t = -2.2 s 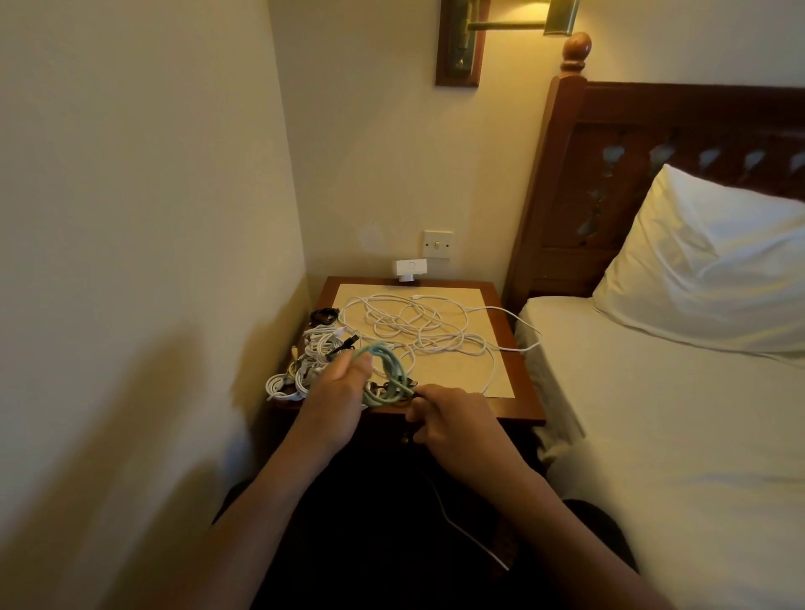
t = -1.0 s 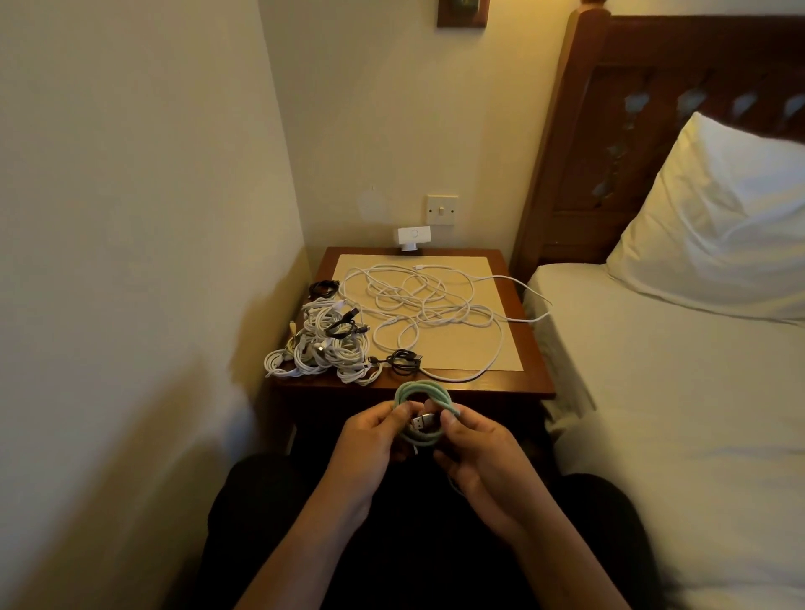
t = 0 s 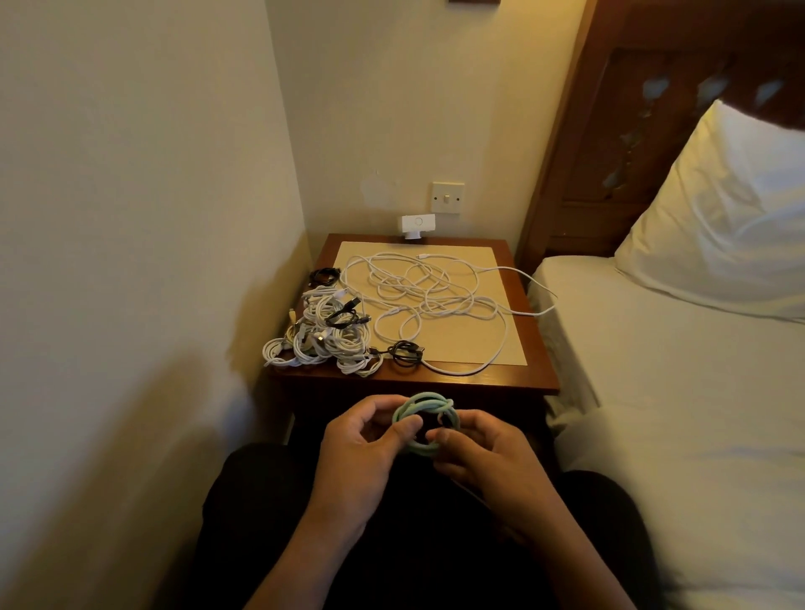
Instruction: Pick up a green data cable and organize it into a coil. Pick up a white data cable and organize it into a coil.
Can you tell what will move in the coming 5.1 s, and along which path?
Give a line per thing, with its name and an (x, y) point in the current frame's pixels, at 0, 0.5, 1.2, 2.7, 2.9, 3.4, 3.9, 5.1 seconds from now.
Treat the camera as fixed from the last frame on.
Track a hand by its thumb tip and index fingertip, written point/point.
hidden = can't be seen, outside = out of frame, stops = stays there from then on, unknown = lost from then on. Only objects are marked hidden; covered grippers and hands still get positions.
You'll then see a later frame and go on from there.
green data cable: (425, 421) (426, 434) (426, 429) (403, 338) (382, 323) (365, 311) (429, 298) (417, 327)
long white data cable: (431, 296) (431, 296) (431, 296) (431, 296) (431, 296) (436, 286) (474, 297) (651, 274)
left hand: (417, 421)/(417, 400) (415, 441)/(420, 425) (423, 441)/(426, 422) (390, 347)/(390, 329) (369, 334)/(364, 316) (351, 325)/(347, 306) (415, 296)/(414, 293) (506, 396)/(517, 391)
right hand: (436, 434)/(434, 416) (441, 431)/(434, 411) (441, 429)/(442, 411) (430, 328)/(424, 324) (409, 310)/(405, 297) (447, 297)/(442, 290) (524, 277)/(524, 274) outside

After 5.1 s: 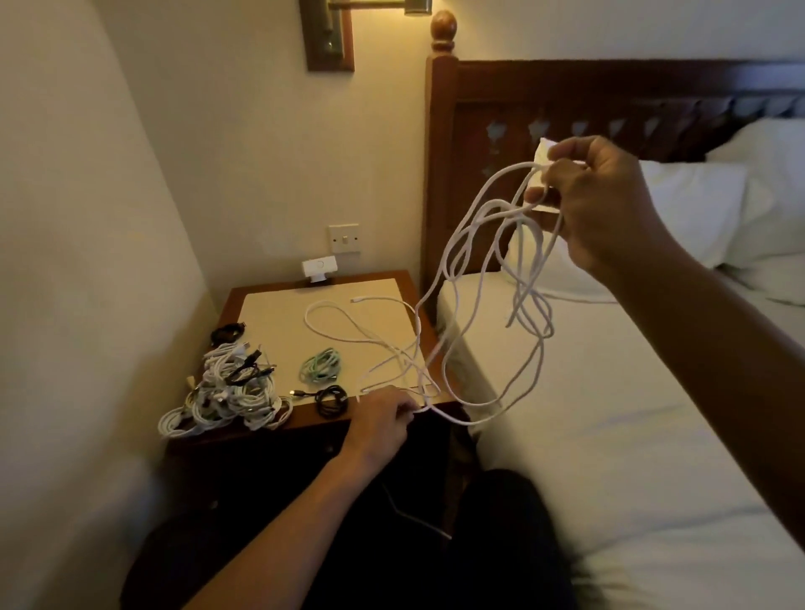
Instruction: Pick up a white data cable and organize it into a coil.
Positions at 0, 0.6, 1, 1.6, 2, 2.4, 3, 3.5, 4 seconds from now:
long white data cable: (491, 289) (424, 377) (338, 365) (387, 466) (349, 404) (357, 450) (345, 387) (299, 451) (219, 459)
left hand: (409, 417)/(418, 411) (396, 352)/(385, 327) (295, 251)/(311, 260) (379, 380)/(374, 336) (337, 258)/(330, 250) (304, 346)/(341, 382) (155, 319)/(186, 331) (263, 345)/(284, 368) (201, 329)/(208, 302)
right hand: (553, 165)/(547, 151) (435, 273)/(424, 268) (414, 359)/(398, 343) (435, 276)/(421, 287) (353, 259)/(334, 263) (338, 323)/(324, 344) (419, 340)/(421, 359) (321, 396)/(316, 360) (231, 505)/(229, 529)

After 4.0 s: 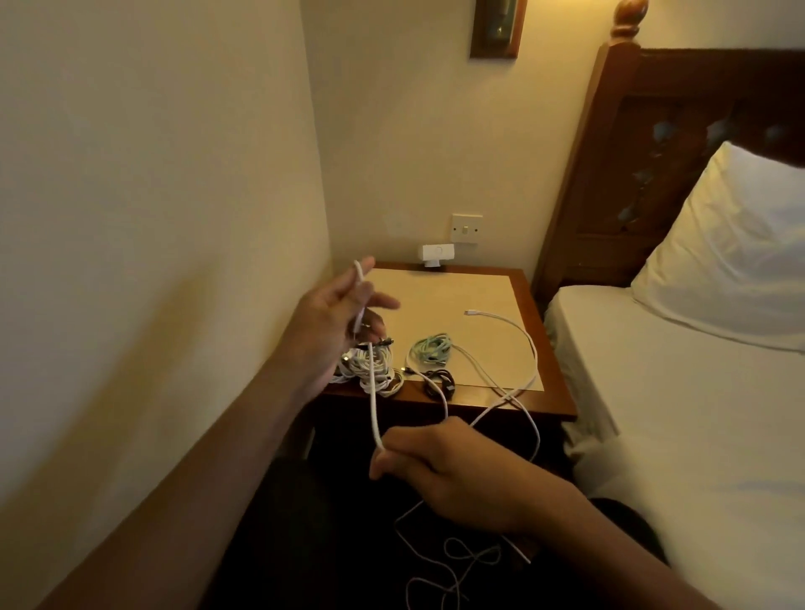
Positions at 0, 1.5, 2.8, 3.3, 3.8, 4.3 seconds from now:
green data cable: (431, 350) (431, 350) (431, 350) (431, 350) (429, 352) (402, 311)
long white data cable: (376, 409) (424, 343) (407, 437) (402, 418) stops
small coiled black cable: (436, 384) (436, 384) (447, 366) (401, 305) (406, 318) hidden
left hand: (367, 289)/(371, 266) (279, 270)/(300, 287) (390, 408)/(404, 424) (387, 402)/(404, 418) stops
right hand: (384, 452)/(375, 473) (540, 377)/(546, 429) (456, 356)/(458, 361) (411, 300)/(414, 303) (437, 340)/(434, 341) (412, 302)/(415, 303)

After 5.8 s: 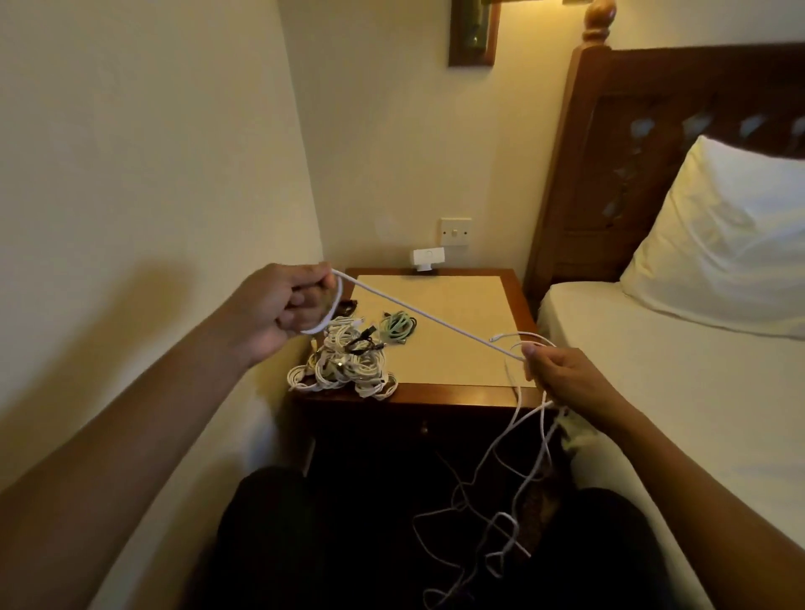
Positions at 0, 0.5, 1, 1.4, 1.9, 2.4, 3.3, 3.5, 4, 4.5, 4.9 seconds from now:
long white data cable: (421, 314) (461, 343) (386, 337) (401, 326) (390, 373) (267, 258) (387, 274) (395, 316) (390, 338) (416, 430) (371, 358)
left hand: (322, 265)/(324, 284) (436, 286)/(450, 311) (392, 301)/(414, 311) (372, 286)/(414, 301) (407, 335)/(414, 386) (231, 219)/(239, 238) (370, 240)/(401, 248) (397, 294)/(415, 295) (374, 309)/(419, 322) (419, 392)/(443, 433) (348, 325)/(380, 329)
right hand: (526, 341)/(522, 379) (451, 349)/(430, 340) (374, 385)/(371, 404) (421, 367)/(410, 392) (427, 336)/(429, 342) (548, 373)/(548, 393) (437, 398)/(424, 418) (397, 431)/(390, 455) (437, 382)/(423, 398) (434, 371)/(441, 373) (406, 466)/(393, 485)

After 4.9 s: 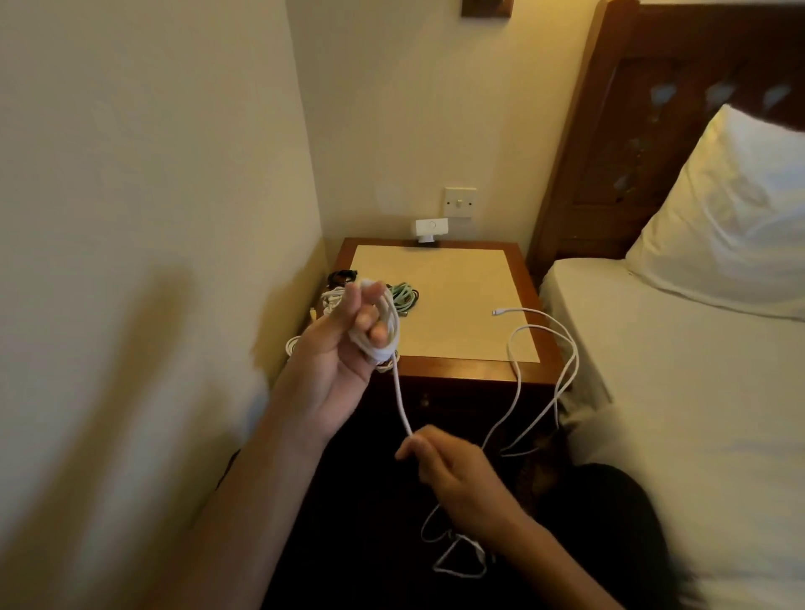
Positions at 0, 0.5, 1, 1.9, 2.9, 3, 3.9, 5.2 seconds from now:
long white data cable: (380, 327) (368, 324) (347, 290) (425, 395) (514, 427) (435, 362) (440, 343) (362, 377)
left hand: (357, 291)/(392, 296) (389, 321)/(371, 350) (344, 246)/(338, 279) (432, 361)/(445, 402) (447, 361)/(436, 394) (433, 350)/(432, 382) (446, 339)/(429, 355) (384, 381)/(380, 375)
right hand: (413, 439)/(399, 457) (518, 284)/(522, 330) (639, 375)/(652, 413) (438, 377)/(443, 390) (452, 358)/(456, 363) (468, 332)/(462, 344) (461, 349)/(456, 339) (531, 363)/(513, 376)

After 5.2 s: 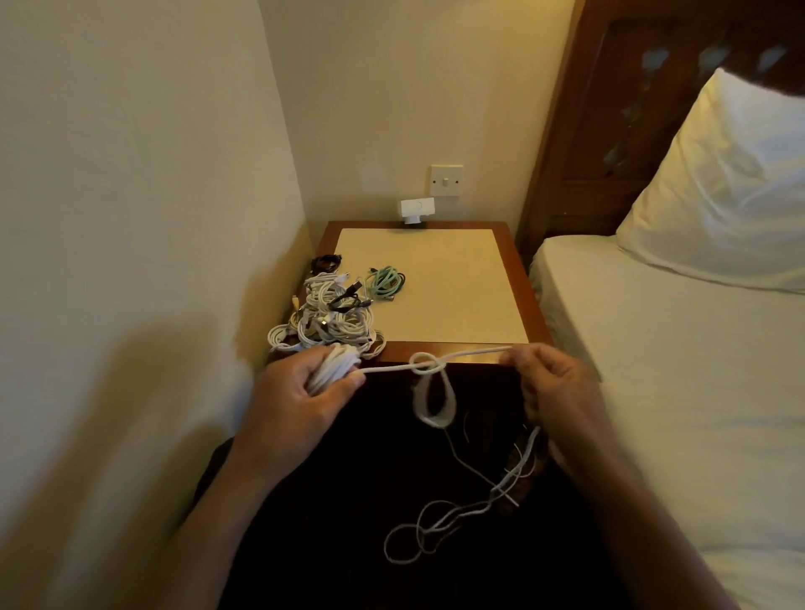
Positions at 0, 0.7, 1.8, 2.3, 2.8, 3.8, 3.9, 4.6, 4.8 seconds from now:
long white data cable: (340, 369) (372, 358) (381, 381) (390, 390) (386, 372) (320, 343) (312, 314) (328, 183) (249, 85)
left hand: (363, 372)/(358, 365) (392, 358)/(391, 356) (413, 387)/(409, 373) (427, 398)/(412, 382) (411, 383)/(400, 369) (345, 347)/(337, 352) (341, 317)/(331, 323) (358, 206)/(314, 214) (289, 80)/(261, 113)
right hand: (517, 347)/(498, 362) (445, 386)/(429, 370) (432, 406)/(434, 381) (454, 379)/(463, 372) (506, 357)/(498, 357) (561, 331)/(550, 329) (554, 342)/(543, 342) (583, 179)/(593, 219) (717, 131)/(712, 207)

